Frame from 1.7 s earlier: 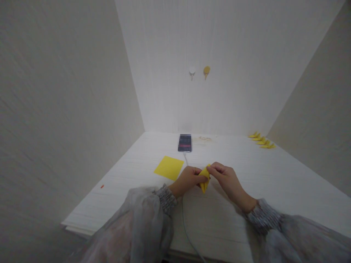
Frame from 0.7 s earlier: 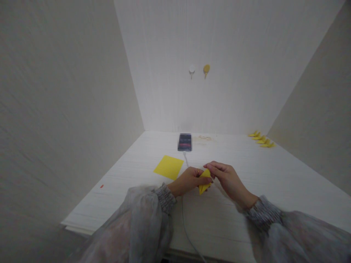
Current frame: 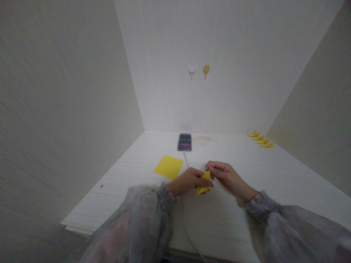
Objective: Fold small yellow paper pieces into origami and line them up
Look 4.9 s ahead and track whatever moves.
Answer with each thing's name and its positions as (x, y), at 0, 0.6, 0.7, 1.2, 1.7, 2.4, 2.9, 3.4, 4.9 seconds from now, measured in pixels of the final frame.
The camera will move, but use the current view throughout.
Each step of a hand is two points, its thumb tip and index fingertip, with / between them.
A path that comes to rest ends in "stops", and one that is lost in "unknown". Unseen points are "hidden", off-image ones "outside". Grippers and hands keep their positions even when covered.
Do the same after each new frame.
partly folded yellow origami paper: (205, 183) (204, 181) (203, 181) (203, 179) (202, 178) (204, 177) (203, 177) (203, 175) (200, 165)
left hand: (214, 184)/(213, 186) (212, 182)/(208, 185) (211, 182)/(207, 185) (210, 179)/(206, 183) (209, 177)/(205, 181) (209, 175)/(206, 179) (208, 175)/(207, 176) (208, 174)/(208, 175) (203, 161)/(195, 155)
right hand: (210, 168)/(207, 171) (208, 166)/(208, 172) (207, 167)/(208, 174) (207, 164)/(207, 171) (206, 167)/(207, 172) (206, 167)/(208, 173) (205, 169)/(206, 172) (205, 169)/(206, 173) (202, 167)/(203, 175)

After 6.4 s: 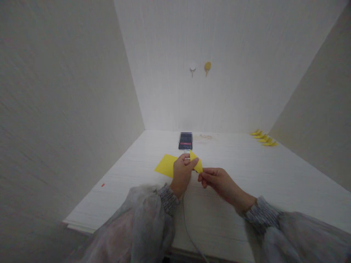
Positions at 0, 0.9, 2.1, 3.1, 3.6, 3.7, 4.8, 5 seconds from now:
partly folded yellow origami paper: (196, 163) (200, 164) (197, 171) (197, 166) (197, 167) (197, 168) (200, 163) (202, 167)
left hand: (199, 159)/(194, 157) (202, 162)/(197, 156) (193, 158)/(194, 163) (196, 158)/(199, 167) (194, 157)/(199, 164) (194, 157)/(199, 164) (202, 166)/(199, 159) (204, 168)/(195, 160)
right hand: (201, 173)/(199, 180) (199, 172)/(197, 178) (197, 179)/(198, 185) (201, 175)/(199, 181) (201, 177)/(201, 187) (202, 178)/(200, 187) (204, 177)/(202, 172) (210, 168)/(206, 164)

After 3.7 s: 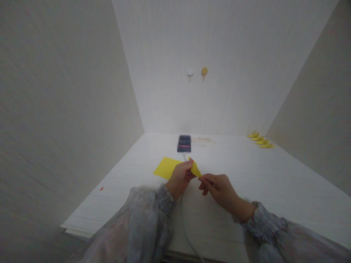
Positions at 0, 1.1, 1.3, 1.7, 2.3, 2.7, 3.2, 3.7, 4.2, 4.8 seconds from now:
partly folded yellow origami paper: (195, 169) (198, 164) (200, 167) (201, 168) (201, 177) (201, 174) (201, 173) (201, 172) (200, 170) (201, 176)
left hand: (192, 158)/(197, 165) (201, 167)/(197, 160) (202, 169)/(193, 161) (203, 171)/(196, 163) (203, 176)/(199, 173) (202, 174)/(198, 170) (200, 173)/(199, 170) (199, 170)/(199, 170) (201, 173)/(195, 167) (202, 178)/(195, 168)
right hand: (200, 179)/(199, 187) (202, 178)/(200, 173) (208, 168)/(204, 165) (203, 170)/(204, 165) (204, 176)/(205, 175) (205, 173)/(205, 172) (206, 172)/(205, 172) (207, 172)/(205, 172) (205, 170)/(203, 167) (203, 176)/(203, 179)

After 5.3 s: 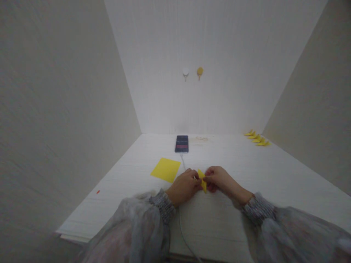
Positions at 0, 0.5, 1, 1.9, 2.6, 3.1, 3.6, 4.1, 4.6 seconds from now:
partly folded yellow origami paper: (202, 180) (202, 181) (202, 182) (202, 181) (201, 176) (202, 174) (200, 173) stops
left hand: (203, 187)/(202, 187) (203, 187)/(201, 187) (202, 187)/(201, 184) (200, 184)/(200, 186) (202, 178)/(197, 167) (203, 173)/(195, 163) (200, 169)/(193, 166) (198, 168)/(195, 166) (198, 169)/(198, 167)
right hand: (204, 179)/(202, 179) (208, 187)/(203, 186) (212, 186)/(209, 189) (205, 183)/(207, 183) (205, 171)/(204, 174) (204, 169)/(208, 165) (204, 169)/(208, 164) (202, 177)/(199, 173) (203, 175)/(203, 177)

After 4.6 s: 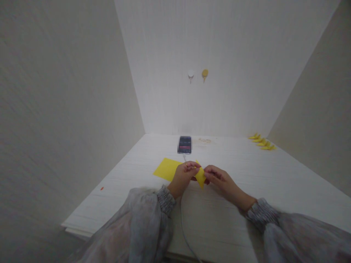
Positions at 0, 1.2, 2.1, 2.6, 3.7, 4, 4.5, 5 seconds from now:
partly folded yellow origami paper: (200, 175) (202, 179) (202, 181) (202, 184) (206, 180) (205, 179) (205, 178) (202, 180)
left hand: (200, 169)/(200, 167) (202, 177)/(201, 172) (199, 180)/(205, 175) (199, 183)/(205, 179) (208, 182)/(210, 179) (208, 185)/(210, 177) (208, 185)/(207, 171) (206, 184)/(207, 172)
right hand: (205, 175)/(205, 177) (205, 178)/(203, 179) (214, 186)/(204, 183) (211, 188)/(206, 184) (211, 187)/(202, 180) (213, 184)/(203, 176) (211, 181)/(207, 176) (208, 181)/(202, 179)

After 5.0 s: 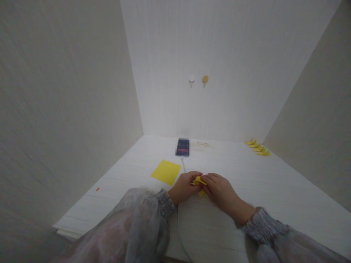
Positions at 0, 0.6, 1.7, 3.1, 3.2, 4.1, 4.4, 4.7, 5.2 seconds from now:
partly folded yellow origami paper: (200, 183) (202, 185) (206, 185) (205, 185) (205, 185) (206, 189) stops
left hand: (203, 188)/(204, 175) (203, 188)/(205, 180) (202, 175)/(206, 181) (205, 182)/(208, 182) (205, 182)/(207, 183) (206, 184)/(206, 188) stops
right hand: (205, 185)/(200, 182) (205, 183)/(200, 181) (204, 178)/(204, 182) (206, 178)/(207, 184) (206, 178)/(205, 182) (204, 181)/(200, 181) stops

